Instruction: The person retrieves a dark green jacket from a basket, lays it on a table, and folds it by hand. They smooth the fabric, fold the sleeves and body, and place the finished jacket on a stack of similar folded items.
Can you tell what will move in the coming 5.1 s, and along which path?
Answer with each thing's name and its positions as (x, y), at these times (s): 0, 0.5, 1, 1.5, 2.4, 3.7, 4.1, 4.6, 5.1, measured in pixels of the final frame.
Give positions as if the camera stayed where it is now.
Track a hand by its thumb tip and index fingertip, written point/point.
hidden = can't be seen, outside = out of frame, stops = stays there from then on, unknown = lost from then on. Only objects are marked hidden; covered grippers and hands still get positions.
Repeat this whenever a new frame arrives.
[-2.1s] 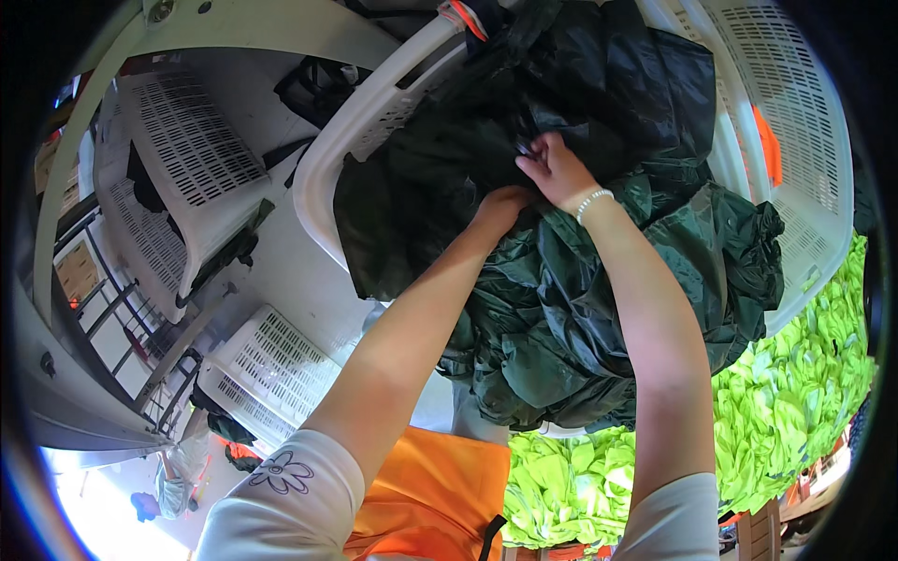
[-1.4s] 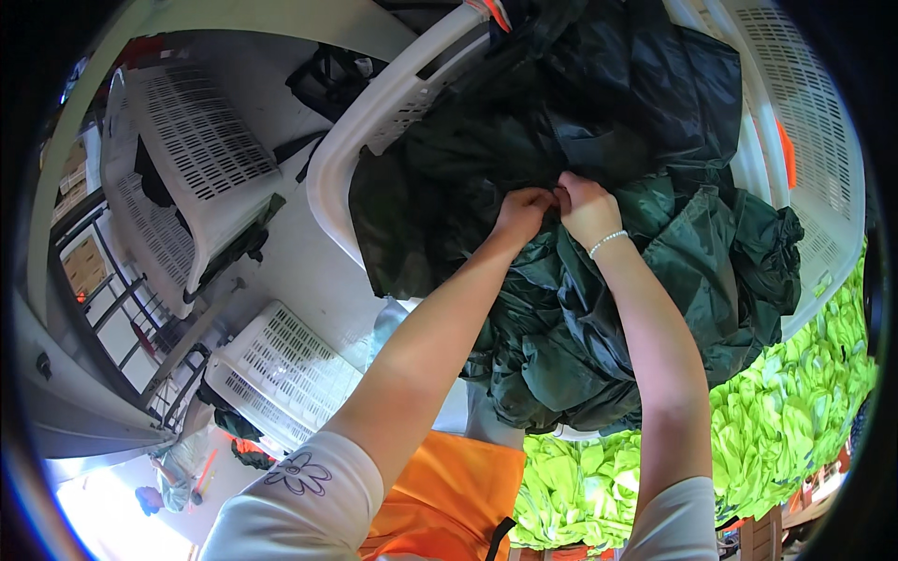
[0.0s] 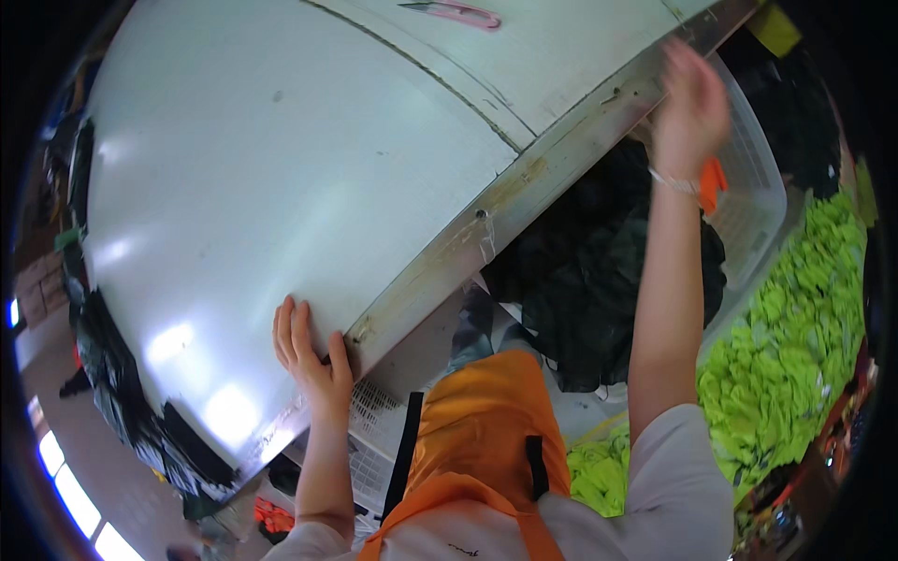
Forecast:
dark green hooded jacket: (589, 266) (627, 276) (593, 306) (666, 364) outside outside outside outside (239, 556)
left hand: (334, 335)/(303, 305) (318, 341)/(288, 310) (526, 379)/(525, 364) (640, 323)/(639, 322) (470, 415)/(481, 383) (222, 508)/(198, 501) (220, 547)/(192, 534) outside outside
right hand: (663, 67)/(661, 56) (552, 260)/(562, 242) (650, 320)/(637, 318) (731, 392)/(720, 375) unknown

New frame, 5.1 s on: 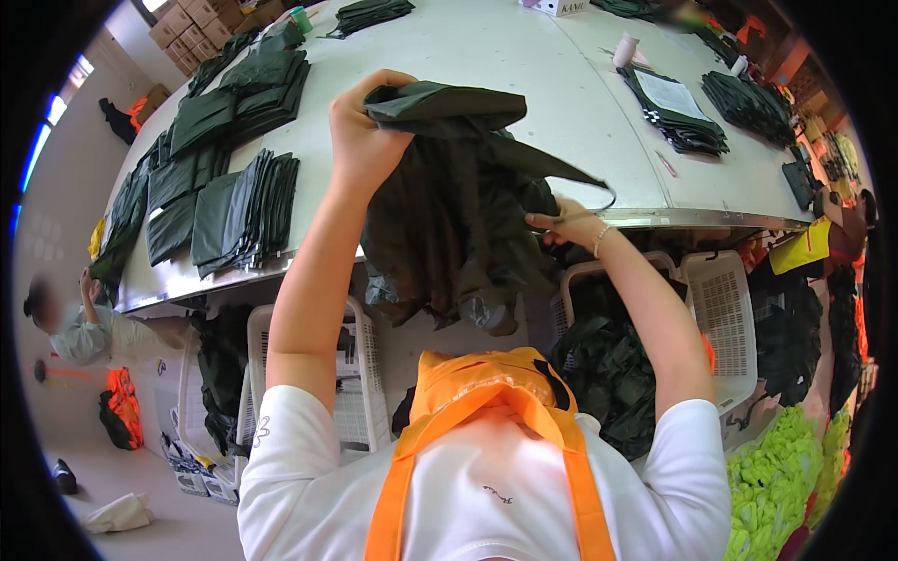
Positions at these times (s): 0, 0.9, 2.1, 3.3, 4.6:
dark green hooded jacket: (456, 203) (362, 228) (469, 141) (457, 146) (469, 153)
left hand: (418, 101)/(416, 88) (346, 199)/(339, 163) (367, 100)/(353, 112) (484, 176)/(493, 186) (393, 135)/(381, 136)
right hand: (534, 210)/(543, 206) (479, 242)/(483, 232) (543, 80)/(560, 94) (495, 152)/(492, 151) (542, 122)/(550, 128)

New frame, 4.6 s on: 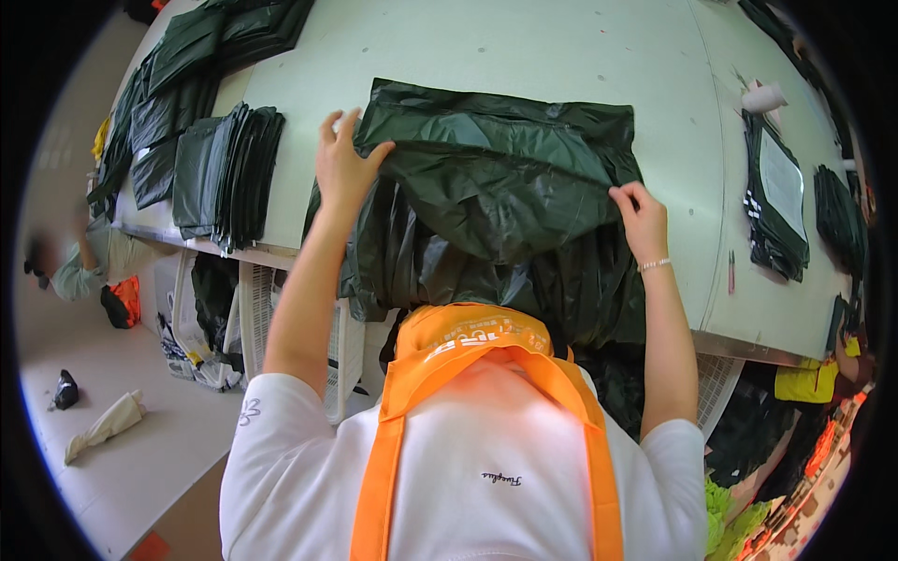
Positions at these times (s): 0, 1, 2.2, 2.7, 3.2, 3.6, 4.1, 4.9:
dark green hooded jacket: (491, 210) (489, 211) (543, 213) (537, 202) stops
pink thread snips: (731, 272) (731, 272) (734, 257) (644, 139) (637, 134) (642, 135) (635, 131) (634, 129)
left hand: (391, 150)/(373, 149) (490, 273)/(485, 262) (605, 149)/(581, 133) (612, 141)/(606, 142) (607, 139)/(602, 138) (608, 138)/(602, 137) stops
right hand: (615, 190)/(622, 198) (636, 156)/(644, 165) (727, 263)/(735, 259) (628, 149)/(634, 143) (622, 142)/(624, 139) (625, 143)/(628, 139) (619, 141)/(627, 134) (618, 138)/(622, 134)

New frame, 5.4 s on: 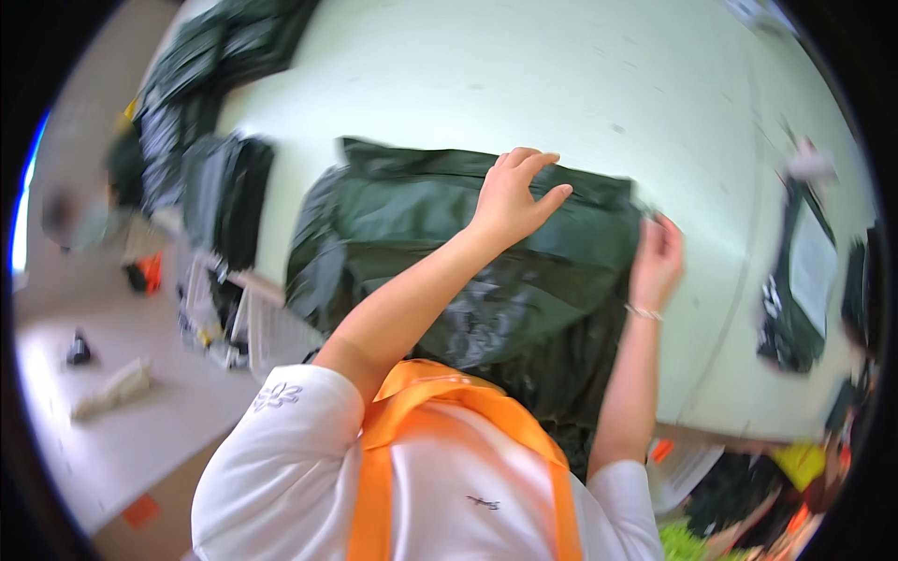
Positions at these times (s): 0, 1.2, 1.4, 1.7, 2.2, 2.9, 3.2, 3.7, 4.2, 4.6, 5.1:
dark green hooded jacket: (484, 280) (384, 258) (379, 263) (378, 268) (377, 266) (372, 265) (391, 261) (456, 273) (443, 289) (451, 283) (456, 294)
pink thread snips: (651, 217) (371, 156) (374, 183) (375, 215) (381, 180) (378, 186) (532, 246) (676, 321) (669, 336) stops
left hand: (554, 186)/(543, 158) (378, 189)/(385, 179) (362, 183)/(375, 179) (361, 182)/(371, 181) (376, 195)/(381, 185) (365, 195)/(358, 192) (338, 180)/(334, 174) (379, 294)/(362, 278) (367, 242)/(361, 225) (454, 282)/(470, 260) (460, 290)/(463, 262)
right hand: (653, 225)/(660, 218) (360, 170)/(372, 167) (363, 192)/(366, 185) (377, 217)/(365, 205) (372, 187)/(380, 180) (384, 189)/(398, 194) (437, 176)/(453, 175) (668, 314)/(685, 311) (545, 271)/(551, 247) (466, 349)/(471, 300) (487, 258)/(504, 266)

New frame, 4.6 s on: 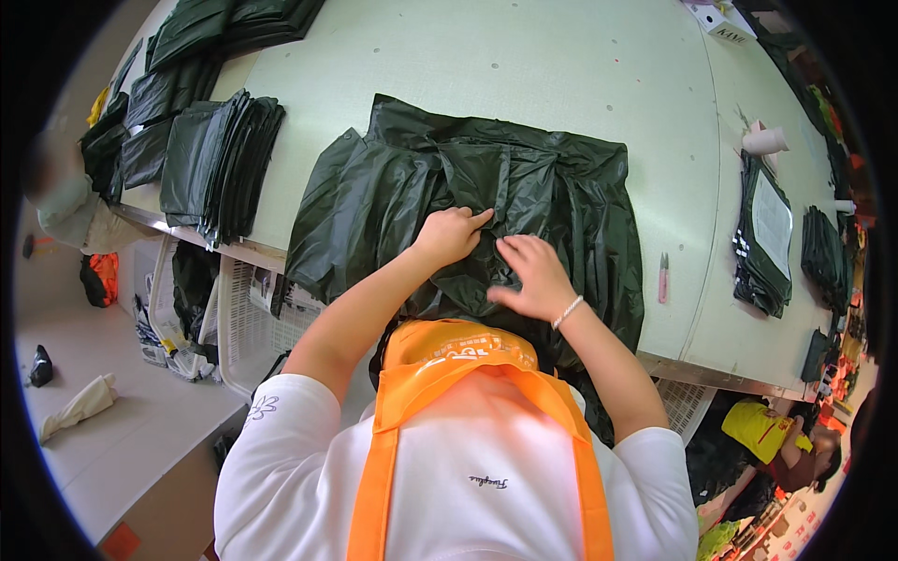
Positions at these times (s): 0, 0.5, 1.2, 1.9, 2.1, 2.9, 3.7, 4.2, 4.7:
dark green hooded jacket: (477, 231) (477, 246) (471, 243) (480, 233) (479, 230) (479, 236) (481, 220) (477, 224) (496, 225)
left hand: (476, 233)/(492, 212) (489, 235)/(491, 209) (484, 229)/(488, 213) (484, 211)/(494, 194) (485, 211)/(496, 196) (483, 183)/(486, 163) (477, 122)/(476, 117) (510, 165)/(517, 132) (545, 169)/(545, 139)
right hand: (496, 293)/(501, 243) (502, 214)/(515, 223) (496, 211)/(505, 205) (504, 148)/(510, 144) (485, 143)/(481, 140) (500, 169)/(503, 160) (504, 163)/(504, 152) (521, 130)/(527, 129) (558, 148)/(554, 130)

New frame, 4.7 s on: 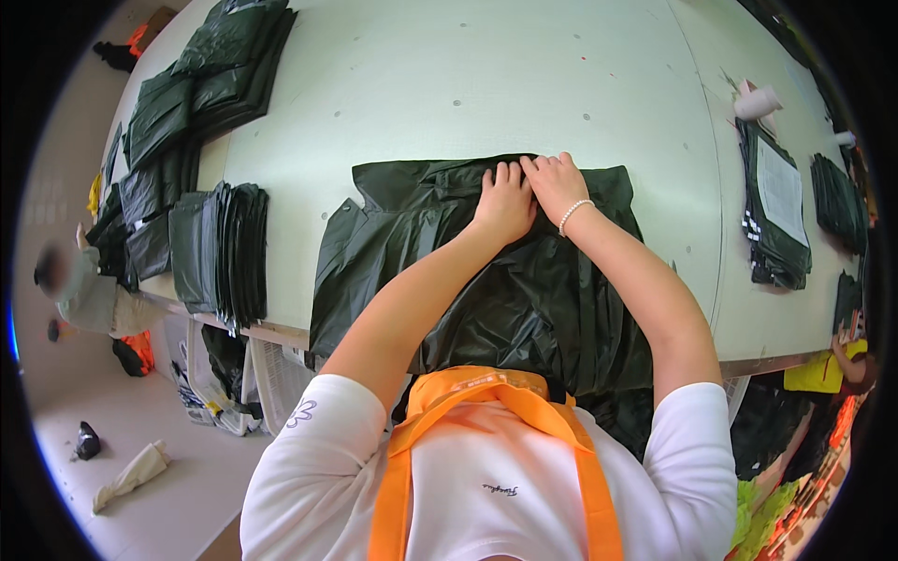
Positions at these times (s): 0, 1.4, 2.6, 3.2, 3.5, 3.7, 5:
dark green hooded jacket: (491, 273) (508, 270) (488, 280) (452, 298) (443, 319) (438, 321) (559, 289)
pink thread snips: (673, 286) (673, 286) hidden (563, 231) (413, 255) (407, 255) (436, 265)
left hand: (530, 203)/(523, 172) (544, 179)/(536, 182) (373, 212)/(340, 204) (377, 242)/(379, 236) (388, 253)/(395, 253) (395, 259)/(403, 251) (412, 279)/(406, 277)
right hand: (537, 179)/(529, 161) (566, 186)/(569, 184) (650, 226)/(662, 213) (560, 231)/(569, 217) (416, 259)/(423, 237) (410, 255)/(417, 237) (427, 265)/(438, 269)

